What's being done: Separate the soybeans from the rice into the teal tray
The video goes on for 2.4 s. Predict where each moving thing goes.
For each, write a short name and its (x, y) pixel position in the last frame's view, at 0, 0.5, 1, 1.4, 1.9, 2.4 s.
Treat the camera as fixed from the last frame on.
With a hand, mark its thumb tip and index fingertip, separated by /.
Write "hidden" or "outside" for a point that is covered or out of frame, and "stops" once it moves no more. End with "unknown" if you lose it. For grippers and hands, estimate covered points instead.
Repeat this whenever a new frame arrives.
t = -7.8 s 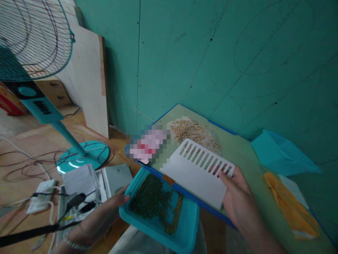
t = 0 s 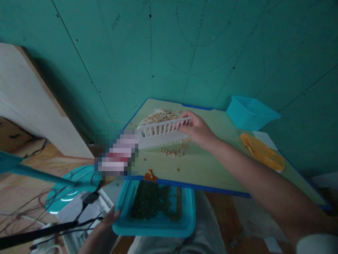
white slotted plastic scraper: (164, 134) (170, 141) (170, 144) (196, 135) (206, 145) (203, 160)
shallow teal tray with beans: hidden (159, 208) (159, 211) (168, 212) (178, 214) (180, 213)
right hand: (178, 129)/(181, 123) (184, 132)/(188, 127) (187, 134)/(191, 127) (206, 127)/(209, 121) (217, 137)/(219, 132) (218, 152)/(218, 148)

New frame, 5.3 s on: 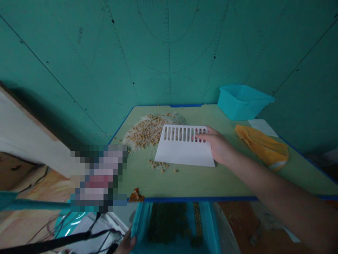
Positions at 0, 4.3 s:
white slotted plastic scraper: (185, 145) (180, 171)
small batch of soybeans: (160, 166) (163, 196)
right hand: (195, 137)/(196, 131) (185, 153)/(186, 150)

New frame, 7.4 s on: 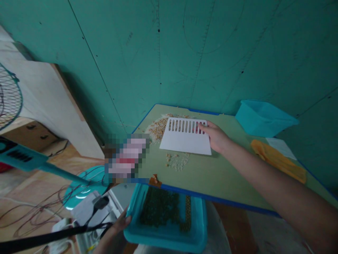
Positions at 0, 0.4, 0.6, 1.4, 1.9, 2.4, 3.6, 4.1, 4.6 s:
white slotted plastic scraper: (186, 136) (184, 141) (184, 145) (190, 158) (192, 160) (202, 142) (198, 154) (195, 158) (205, 144)
shallow teal tray with beans: (166, 214) (166, 214) (166, 214) (171, 216) (176, 217) (175, 216) (177, 216) (177, 216) hidden
left hand: (128, 215)/(136, 202) (127, 217)/(134, 201) (129, 214)/(136, 199) (134, 213)/(139, 195) (142, 208)/(147, 199) (142, 208)/(149, 197) (144, 210)/(150, 198) (140, 210)/(146, 200) unknown
right hand: (196, 125)/(198, 124) (193, 129)/(195, 128) (193, 132)/(194, 130) (201, 143)/(201, 142) (205, 146)/(204, 145) (218, 134)/(219, 133) (212, 142)/(214, 140) (209, 144)/(211, 142) (220, 134)/(223, 135)

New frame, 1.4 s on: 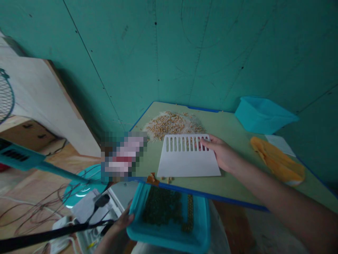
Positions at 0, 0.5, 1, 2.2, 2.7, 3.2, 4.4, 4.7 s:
white slotted plastic scraper: (188, 156) (190, 158) (200, 140) (196, 152) (193, 156) (203, 141) (200, 149) (201, 147)
left hand: (132, 212)/(137, 193) (140, 207)/(145, 197) (139, 207)/(147, 195) (141, 208)/(148, 196) (138, 209)/(144, 198) unknown
right hand: (199, 140)/(199, 139) (203, 144)/(202, 142) (216, 132)/(218, 130) (210, 140)/(212, 138) (208, 142)/(209, 140) (218, 132)/(222, 132) (214, 136)/(215, 135) (215, 135)/(217, 135)

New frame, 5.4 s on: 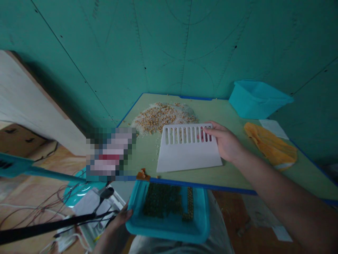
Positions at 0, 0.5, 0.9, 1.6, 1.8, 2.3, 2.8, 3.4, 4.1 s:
white slotted plastic scraper: (189, 147) (193, 133) (212, 124) (203, 130) (199, 134) (197, 136) (196, 140) (214, 148) (228, 153)
shallow teal tray with beans: (169, 208) (169, 209) (167, 208) (169, 207) (170, 208) (183, 212) (196, 214) (205, 213) (212, 211)
left hand: (132, 209)/(140, 200) (133, 208)/(140, 201) (131, 210)/(135, 204) (133, 207)/(138, 202) (135, 207)/(141, 201) (147, 209)/(154, 192) (157, 209)/(165, 190) (167, 204)/(175, 189) (176, 199)/(183, 184)
right hand: (202, 129)/(204, 128) (211, 122)/(214, 122) (228, 113)/(231, 112) (218, 118)/(220, 117) (214, 121)/(216, 119) (211, 123)/(213, 122) (208, 127)/(210, 126) (228, 132)/(229, 131) (252, 141)/(254, 143)

